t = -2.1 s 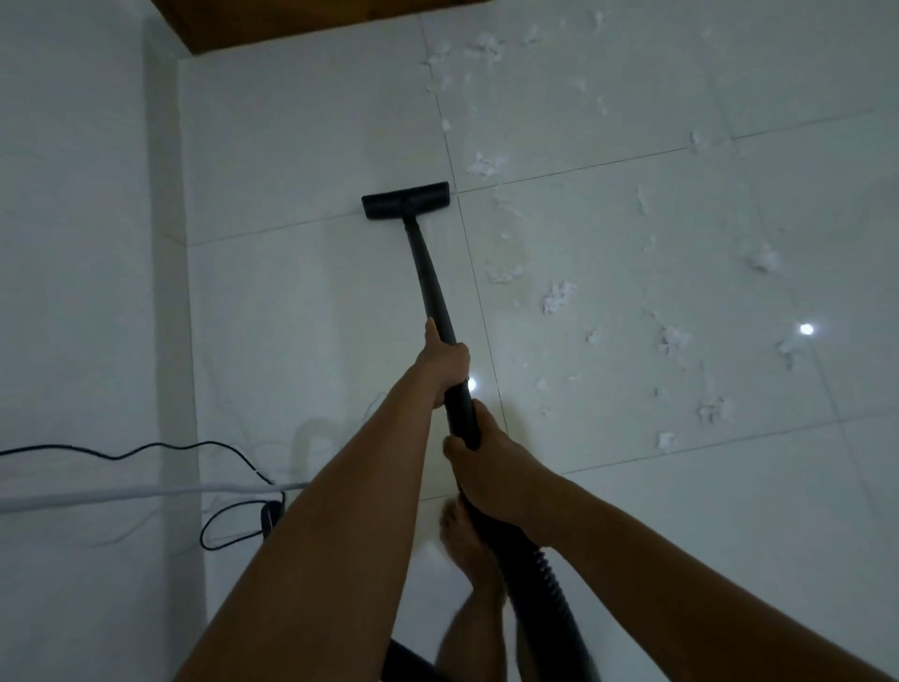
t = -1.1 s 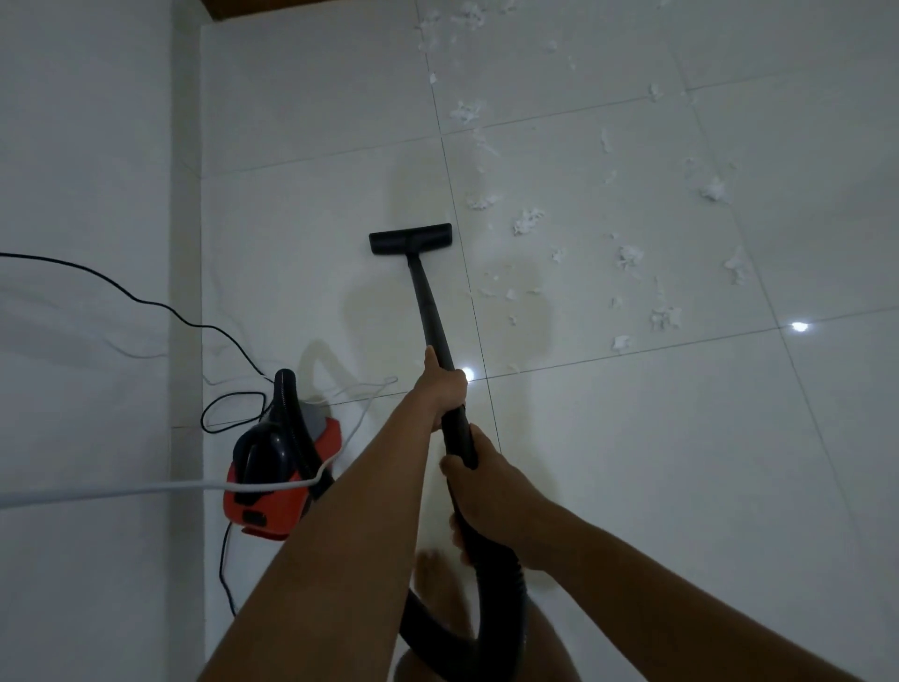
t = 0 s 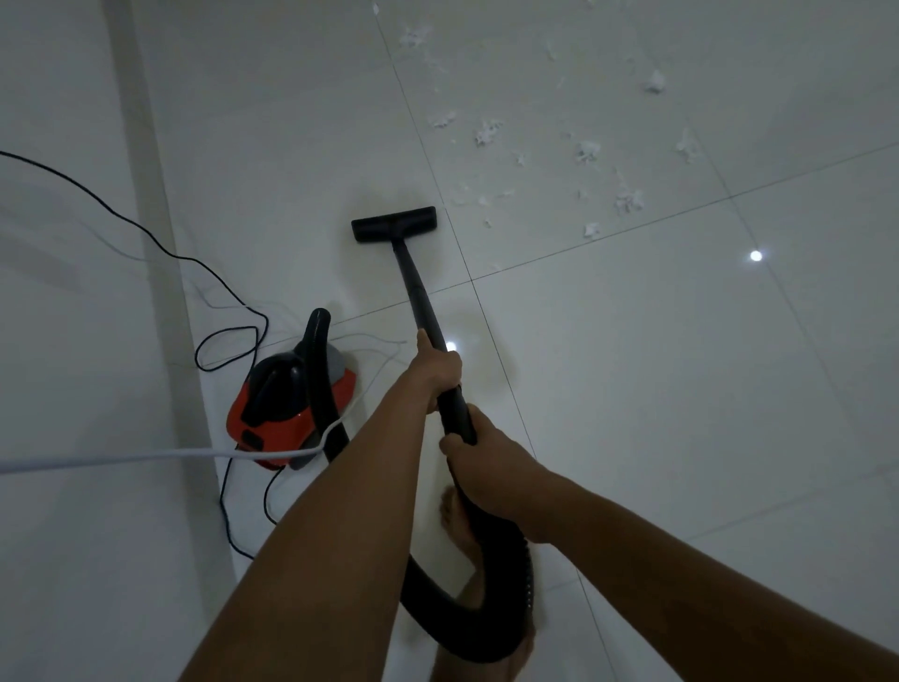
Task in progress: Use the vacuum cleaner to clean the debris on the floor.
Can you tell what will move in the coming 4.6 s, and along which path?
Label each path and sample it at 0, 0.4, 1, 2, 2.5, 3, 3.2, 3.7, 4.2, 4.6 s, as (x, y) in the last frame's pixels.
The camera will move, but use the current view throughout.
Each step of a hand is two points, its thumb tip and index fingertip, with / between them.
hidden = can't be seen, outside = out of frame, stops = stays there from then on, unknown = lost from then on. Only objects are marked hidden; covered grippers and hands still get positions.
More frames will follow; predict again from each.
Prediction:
black vacuum wand with floor nozzle and hose: (427, 321) (458, 394) (507, 484) (513, 431) (509, 372) (504, 327) (496, 314) (500, 310) stops
left hand: (452, 362)/(417, 327) (478, 438)/(446, 390) (522, 524)/(488, 463) (526, 474)/(494, 434) (526, 422)/(496, 388) (519, 362)/(489, 333) (512, 349)/(483, 321) (515, 350)/(488, 326) (519, 341)/(491, 317) (518, 340)/(490, 323)
right hand: (448, 435)/(451, 405) (478, 539)/(476, 497) (524, 670)/(517, 616) (522, 598)/(527, 551) (518, 527)/(523, 493) (513, 448)/(520, 412) (505, 428)/(511, 400) (516, 429)/(522, 403) (520, 418)/(528, 394) (521, 423)/(527, 393)

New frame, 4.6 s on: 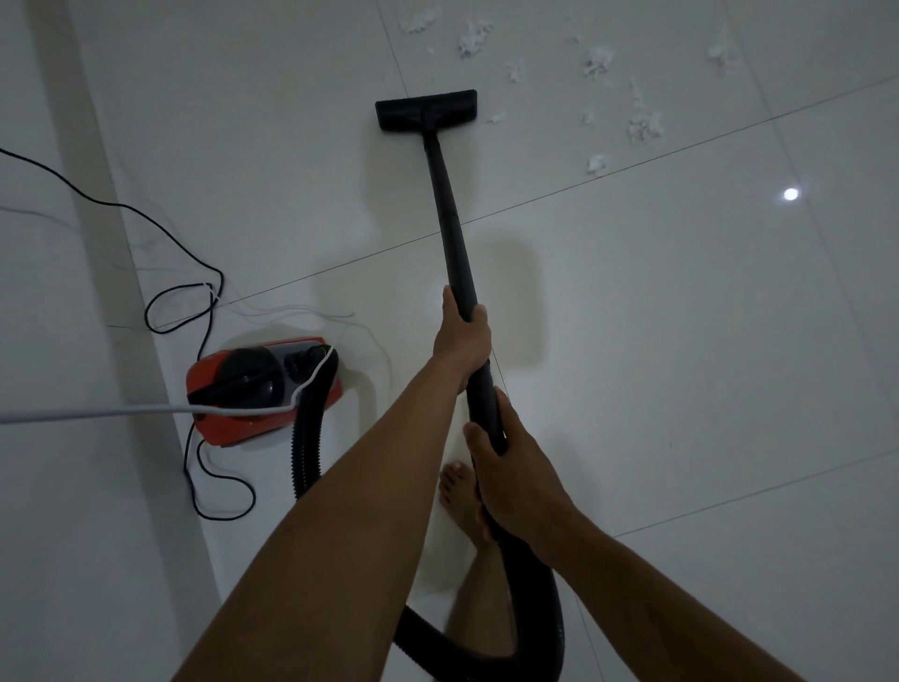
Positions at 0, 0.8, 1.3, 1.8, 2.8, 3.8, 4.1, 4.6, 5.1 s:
black vacuum wand with floor nozzle and hose: (458, 267) (468, 183) (476, 107) (473, 50) outside outside outside outside outside
left hand: (481, 309)/(451, 286) (491, 236)/(460, 213) (498, 171)/(463, 153) (502, 119)/(463, 103) (458, 26)/(427, 14) outside outside outside outside
right hand: (469, 422)/(484, 380) (491, 334)/(506, 285) (509, 240)/(521, 194) (512, 161)/(517, 129) (458, 50)/(469, 39) outside outside outside outside

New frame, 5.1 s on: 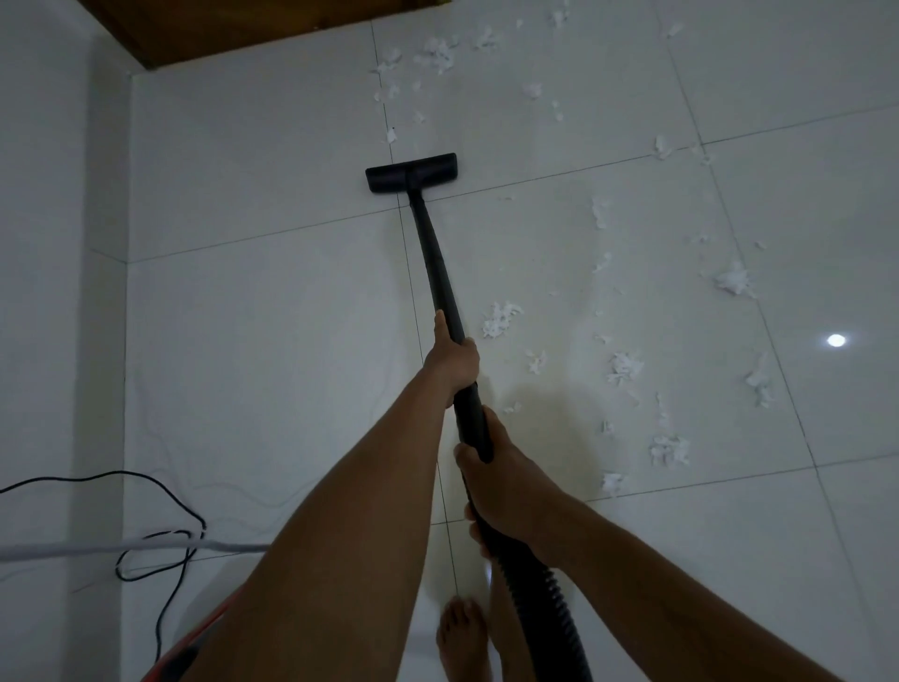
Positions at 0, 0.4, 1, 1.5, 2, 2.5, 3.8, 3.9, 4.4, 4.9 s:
black vacuum wand with floor nozzle and hose: (445, 298) (440, 273) (412, 231) (392, 195) (380, 165) (354, 103) (353, 102) (354, 98) (357, 85) (356, 82)
left hand: (468, 341)/(437, 310) (468, 316)/(433, 288) (443, 280)/(413, 255) (424, 249)/(397, 224) (411, 219)/(386, 196) (388, 164)/(367, 146) (386, 162)/(365, 144) (387, 157)/(366, 140) (391, 142)/(368, 126) (390, 142)/(368, 125)
right hand: (460, 443)/(470, 402) (454, 413)/(460, 373) (422, 358)/(438, 313) (395, 310)/(412, 272) (382, 274)/(399, 241) (344, 193)/(361, 170) (344, 194)/(367, 172) (348, 192)/(368, 168) (355, 173)/(373, 151) (355, 171)/(375, 148)

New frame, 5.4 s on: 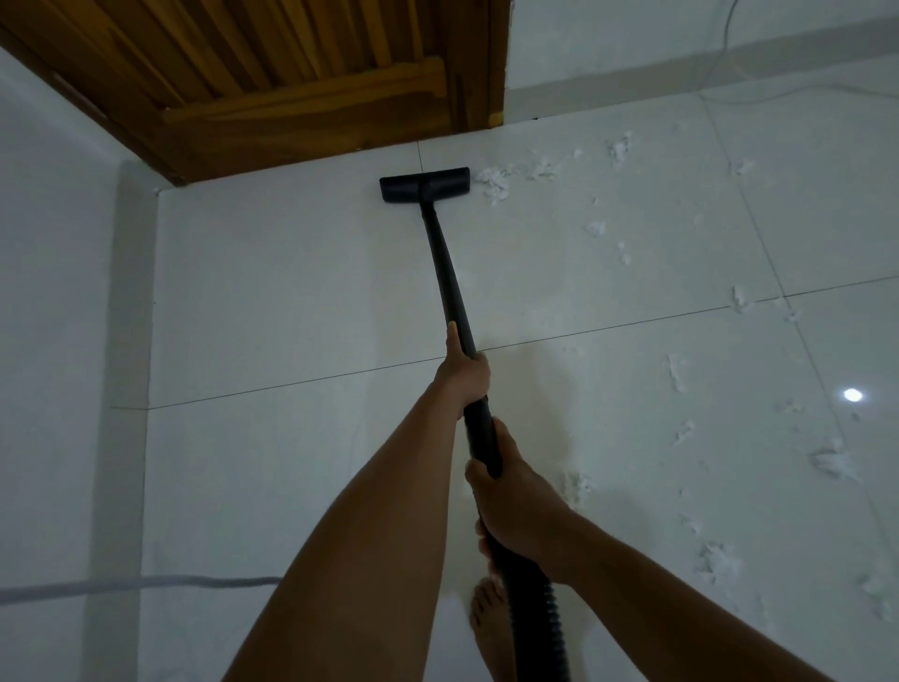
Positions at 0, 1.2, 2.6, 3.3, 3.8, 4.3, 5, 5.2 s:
black vacuum wand with floor nozzle and hose: (455, 309) (504, 470) outside outside outside outside outside outside
left hand: (481, 353)/(450, 321) (533, 511)/(489, 459) outside outside outside outside outside outside
right hand: (473, 460)/(485, 409) outside/(551, 619) outside unknown

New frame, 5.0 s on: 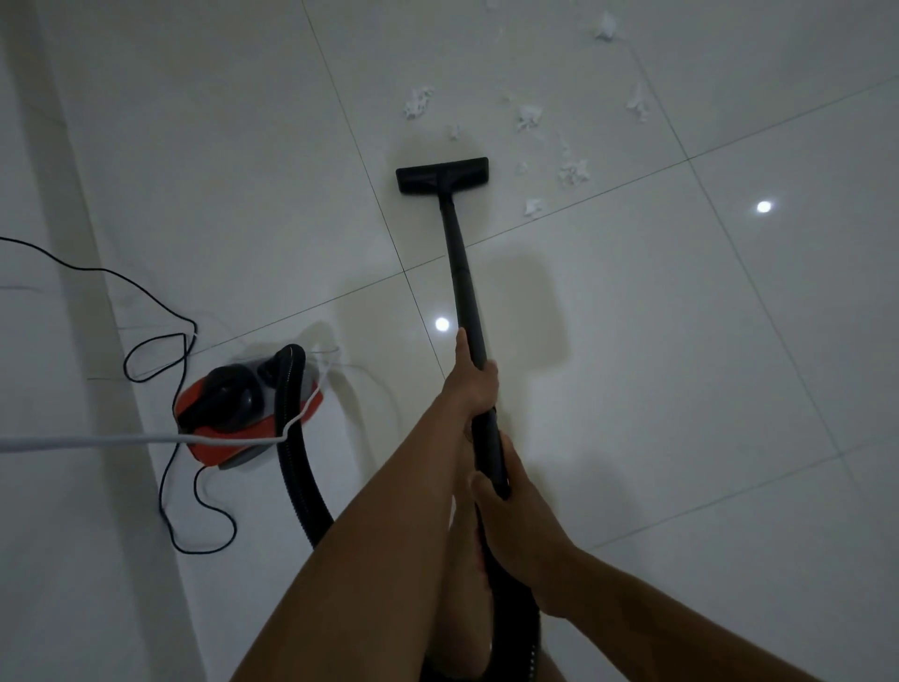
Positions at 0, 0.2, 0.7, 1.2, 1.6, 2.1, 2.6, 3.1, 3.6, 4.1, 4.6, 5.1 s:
black vacuum wand with floor nozzle and hose: (469, 312) (466, 291) (455, 242) (446, 201) (457, 187) (474, 130) (459, 89) (436, 35) outside outside outside outside
left hand: (493, 363)/(460, 328) (490, 345)/(458, 312) (480, 297)/(450, 268) (472, 253)/(442, 227) (485, 242)/(451, 220) (500, 186)/(462, 168) (486, 153)/(448, 138) (469, 107)/(433, 91) (455, 72)/(421, 59) (460, 57)/(423, 45) (460, 64)/(422, 56) (454, 53)/(418, 43)
right hand: (476, 471)/(485, 421) (473, 445)/(480, 401) (462, 377)/(482, 347) (458, 323)/(473, 291) (478, 310)/(484, 278) (508, 229)/(506, 205) (489, 176)/(485, 161) (460, 111)/(459, 99) (446, 69)/(445, 54) (449, 21)/(442, 29) (438, 25)/(429, 42) (432, 16)/(429, 18)

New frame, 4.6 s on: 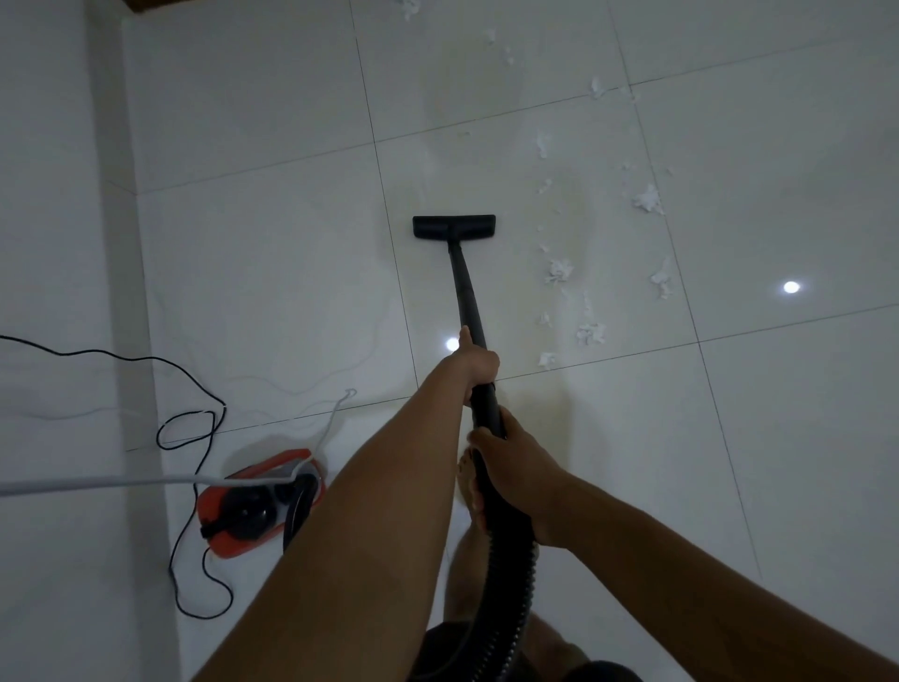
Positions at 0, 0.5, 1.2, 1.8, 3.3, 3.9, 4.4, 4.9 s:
black vacuum wand with floor nozzle and hose: (471, 318) (467, 287) (480, 234) (494, 203) (494, 250) (467, 326) (462, 389) (471, 453)
left hand: (491, 366)/(462, 328) (489, 338)/(461, 303) (503, 280)/(472, 253) (515, 246)/(483, 225) (515, 300)/(483, 269) (489, 363)/(463, 331) (485, 413)/(457, 381) (494, 481)/(465, 446)
right hand: (470, 440)/(463, 421) (469, 401)/(468, 375) (494, 335)/(494, 314) (518, 295)/(512, 276) (519, 344)/(509, 337) (482, 443)/(480, 413) (477, 521)/(473, 492) (481, 600)/(479, 559)

